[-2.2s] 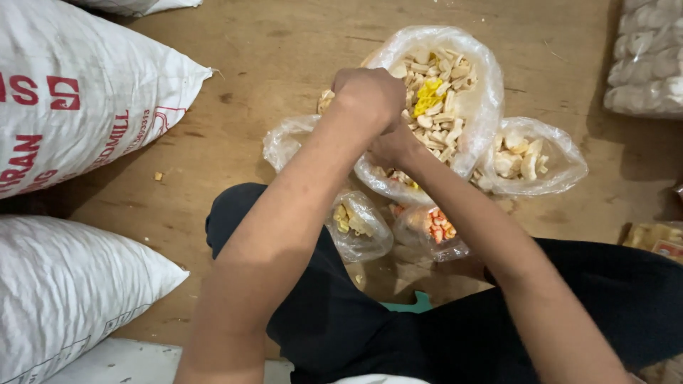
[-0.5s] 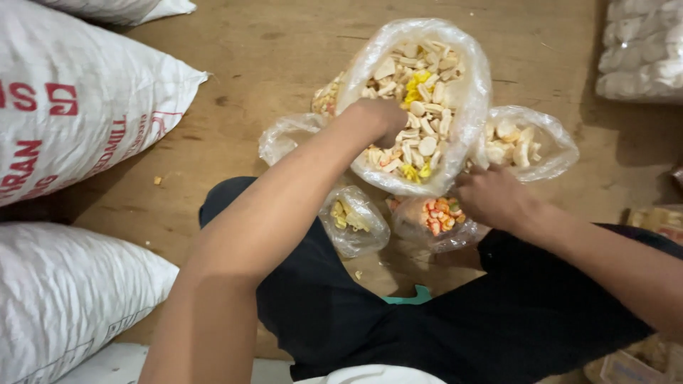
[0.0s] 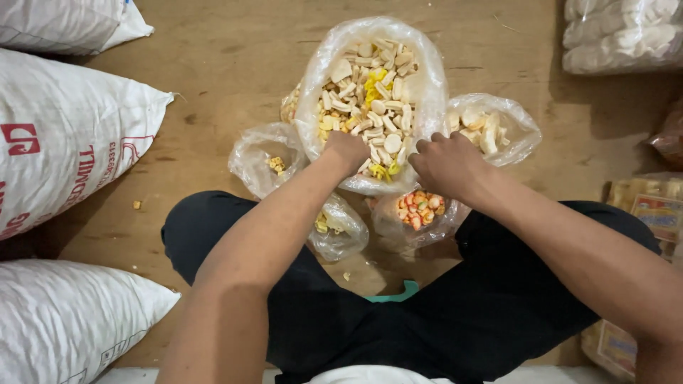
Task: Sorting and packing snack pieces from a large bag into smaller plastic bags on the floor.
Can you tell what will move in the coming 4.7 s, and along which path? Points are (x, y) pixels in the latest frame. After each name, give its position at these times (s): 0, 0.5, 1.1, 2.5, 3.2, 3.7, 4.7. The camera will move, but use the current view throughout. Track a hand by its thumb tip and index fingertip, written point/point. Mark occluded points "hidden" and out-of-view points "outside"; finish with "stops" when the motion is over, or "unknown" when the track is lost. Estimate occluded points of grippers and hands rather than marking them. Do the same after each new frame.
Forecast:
left hand: (350, 160)/(354, 161) (361, 144)/(363, 140) (392, 161)/(393, 161) (398, 146)/(397, 148) (336, 148)/(336, 149) (337, 143)/(342, 145) (343, 141)/(343, 133)
right hand: (423, 179)/(425, 165) (419, 176)/(415, 157) (409, 170)/(413, 168) (415, 157)/(412, 140) (431, 167)/(429, 154) (436, 171)/(430, 161) (447, 197)/(452, 189)

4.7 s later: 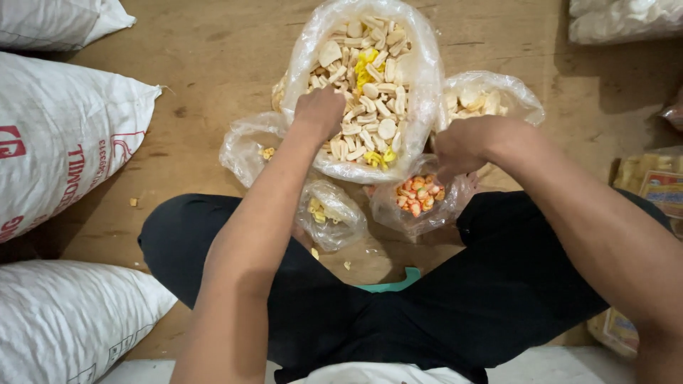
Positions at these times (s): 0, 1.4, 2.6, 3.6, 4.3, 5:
left hand: (335, 127)/(335, 119) (412, 102)/(414, 111) (298, 116)/(284, 96) (279, 103)/(285, 107) (252, 146)/(248, 125) (269, 136)/(269, 116)
right hand: (442, 183)/(448, 174) (405, 119)/(407, 115) (339, 114)/(338, 106) (312, 87)/(307, 83) (320, 120)/(318, 109) (326, 117)/(327, 116)

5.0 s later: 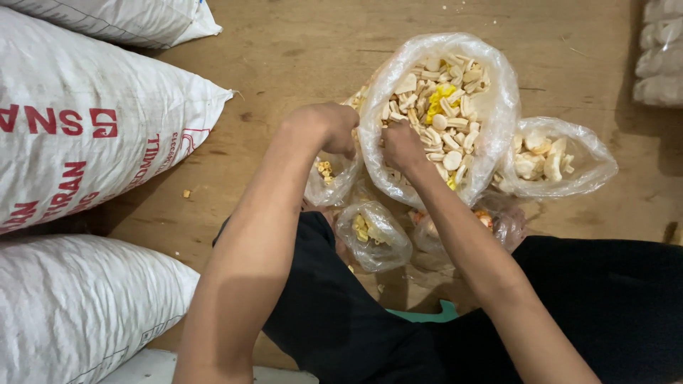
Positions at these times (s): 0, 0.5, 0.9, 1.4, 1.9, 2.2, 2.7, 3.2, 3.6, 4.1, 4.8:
left hand: (351, 157)/(350, 137) (359, 156)/(357, 136) (358, 154)/(363, 132) (396, 142)/(408, 123) (335, 160)/(348, 139) (390, 158)/(396, 132) (349, 172)/(343, 152) (342, 155)/(342, 135) (349, 149)/(355, 136) (396, 136)/(401, 125) (353, 160)/(350, 141)
right hand: (388, 143)/(388, 142) (379, 148)/(379, 142) (380, 148)/(380, 139) (414, 133)/(405, 124) (400, 138)/(397, 127) (405, 135)/(404, 122) (407, 135)/(416, 119) (385, 135)/(381, 126) (389, 126)/(390, 123) (412, 119)/(395, 128) (378, 155)/(386, 148)

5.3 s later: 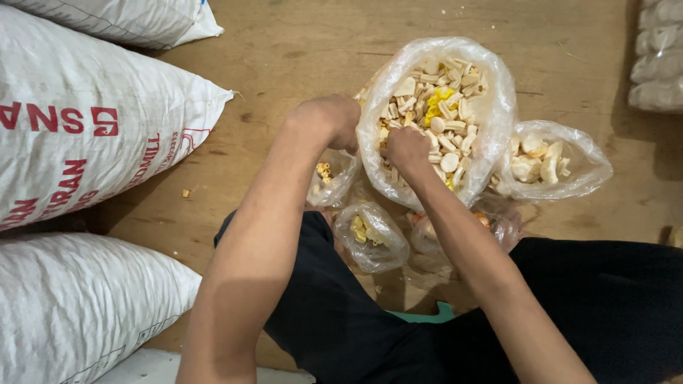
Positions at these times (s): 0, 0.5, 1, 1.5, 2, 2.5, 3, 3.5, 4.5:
left hand: (355, 157)/(350, 139) (358, 158)/(349, 142) (360, 157)/(351, 138) (351, 157)/(357, 137) (379, 150)/(380, 135) (390, 151)/(398, 133) (340, 170)/(334, 143) (362, 152)/(357, 135) (359, 147)/(354, 134)
right hand: (378, 152)/(397, 144) (377, 156)/(393, 145) (377, 154)/(391, 149) (388, 144)/(393, 144) (401, 133)/(395, 137) (401, 142)/(394, 127) (467, 107)/(461, 98) (391, 138)/(393, 135) (387, 144)/(394, 141)

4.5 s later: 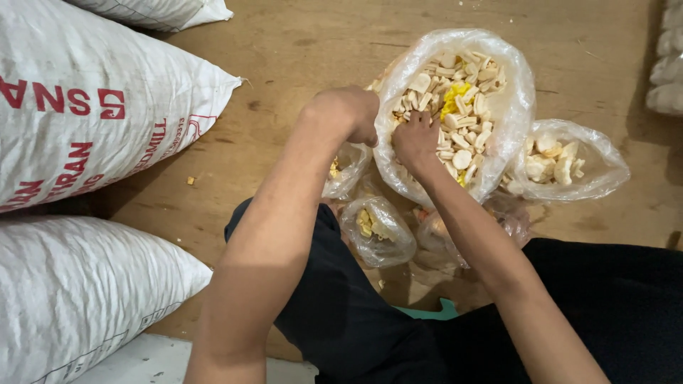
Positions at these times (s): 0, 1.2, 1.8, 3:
left hand: (372, 141)/(367, 127) (413, 133)/(424, 121) (364, 149)/(359, 129) (364, 146)/(362, 144)
right hand: (398, 138)/(405, 136) (419, 123)/(419, 123) (403, 138)/(409, 153) (351, 259)/(344, 242)

